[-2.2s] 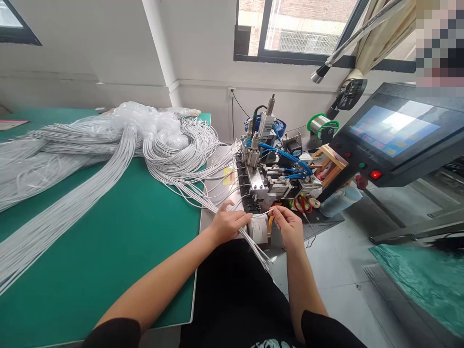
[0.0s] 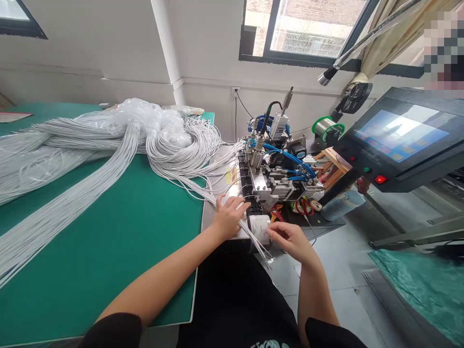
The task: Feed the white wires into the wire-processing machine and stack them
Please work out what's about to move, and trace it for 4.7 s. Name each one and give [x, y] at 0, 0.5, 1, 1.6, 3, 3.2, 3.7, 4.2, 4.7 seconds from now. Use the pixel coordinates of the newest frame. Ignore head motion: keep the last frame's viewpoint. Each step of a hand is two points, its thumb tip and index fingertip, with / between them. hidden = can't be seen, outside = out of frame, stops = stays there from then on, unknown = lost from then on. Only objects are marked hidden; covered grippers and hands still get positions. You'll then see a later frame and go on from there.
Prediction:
white wire: hidden [266, 229] [263, 216] [260, 209] hidden hidden hidden hidden hidden
white wire: hidden hidden hidden hidden hidden [255, 234] [258, 209] stops
left hand: [240, 212]/[250, 204] [245, 217]/[255, 216] [249, 219]/[249, 220] [237, 216]/[249, 211] [238, 214]/[247, 204] [241, 212]/[249, 205] [239, 213]/[250, 210] [238, 213]/[252, 209] [236, 217]/[251, 208]
right hand: [269, 232]/[267, 237] [282, 231]/[283, 234] [280, 212]/[276, 211] [270, 209]/[267, 210] [273, 215]/[272, 221] [264, 236]/[263, 238] [270, 208]/[269, 211] [267, 206]/[267, 211] [265, 206]/[268, 212]

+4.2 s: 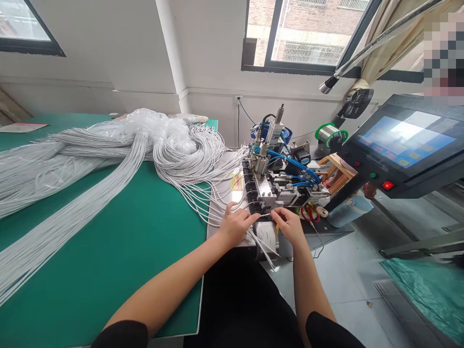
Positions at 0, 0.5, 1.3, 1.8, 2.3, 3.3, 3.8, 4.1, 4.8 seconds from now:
white wire: hidden hidden [268, 250] [270, 227] [265, 214] [262, 214] [261, 214] hidden hidden
left hand: [243, 220]/[258, 215] [241, 224]/[256, 215] [242, 221]/[257, 215] [261, 236]/[263, 228] [243, 219]/[257, 216] [242, 222]/[255, 215] [242, 223]/[254, 215] [243, 221]/[255, 214] [248, 221]/[258, 217]
right hand: [272, 212]/[272, 217] [270, 213]/[273, 219] [282, 262]/[281, 265] [283, 222]/[281, 225] [274, 213]/[273, 216] [270, 212]/[273, 219] [270, 212]/[272, 219] [282, 216]/[281, 223] [278, 260]/[280, 266]

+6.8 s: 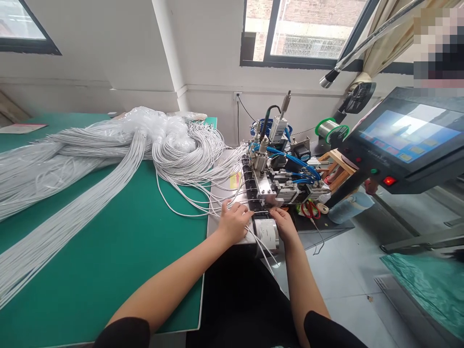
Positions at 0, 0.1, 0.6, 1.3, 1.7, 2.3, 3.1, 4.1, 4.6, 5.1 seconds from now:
white wire: hidden hidden [261, 256] [277, 236] [271, 226] [271, 221] [262, 211] [261, 212] hidden hidden
white wire: hidden hidden [257, 259] [261, 262] [255, 260] [254, 261] [255, 252] [256, 253] [253, 253] [251, 245]
left hand: [244, 220]/[253, 214] [245, 219]/[252, 214] [245, 216]/[258, 206] [263, 239]/[263, 232] [258, 231]/[259, 227] [251, 224]/[263, 220] [244, 218]/[254, 213] [246, 218]/[253, 214] [248, 218]/[256, 212] [250, 222]/[261, 218]
right hand: [269, 211]/[273, 217] [271, 210]/[273, 218] [278, 252]/[274, 250] [293, 239]/[295, 243] [288, 218]/[283, 217] [287, 217]/[281, 217] [270, 210]/[272, 215] [273, 211]/[275, 219] [272, 231]/[268, 237] [254, 260]/[241, 256]

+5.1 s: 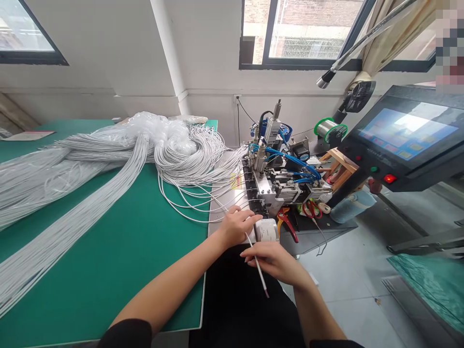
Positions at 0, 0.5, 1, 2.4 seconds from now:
white wire: [251, 244] [271, 222] [268, 219] [260, 212]
left hand: [250, 222]/[260, 217] [259, 228]/[261, 223] [254, 221]/[252, 224] [246, 218]/[251, 214]
right hand: [254, 259]/[241, 255] [289, 216]/[286, 214] [285, 214]/[279, 212] [270, 209]/[272, 216]

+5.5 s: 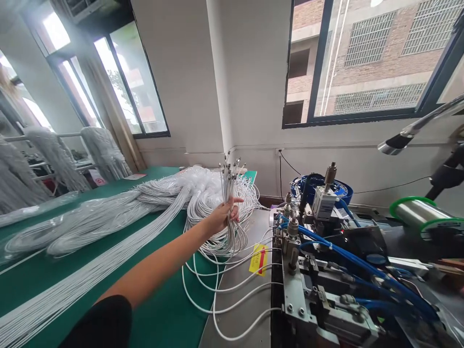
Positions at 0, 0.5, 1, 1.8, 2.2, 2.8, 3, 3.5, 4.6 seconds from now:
bunch of white wires with connectors: [231, 198] [213, 214] [202, 231] [203, 247] [193, 268] [184, 285] [182, 280] hidden hidden
left hand: [233, 195]/[244, 203] [221, 218]/[229, 223] [212, 232]/[221, 238] [220, 258]/[214, 274] [209, 289]/[206, 291] [210, 303]/[215, 310] [211, 292]/[212, 301] unknown

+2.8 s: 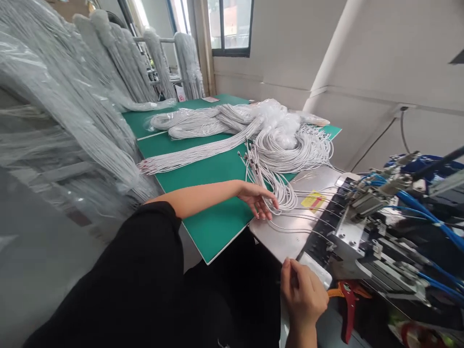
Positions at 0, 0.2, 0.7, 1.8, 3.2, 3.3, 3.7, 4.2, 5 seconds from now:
right hand: [287, 262]/[287, 265] [287, 262]/[287, 265] [289, 262]/[288, 264] [159, 236]/[149, 227] [83, 241]/[89, 224] outside/[4, 288] unknown

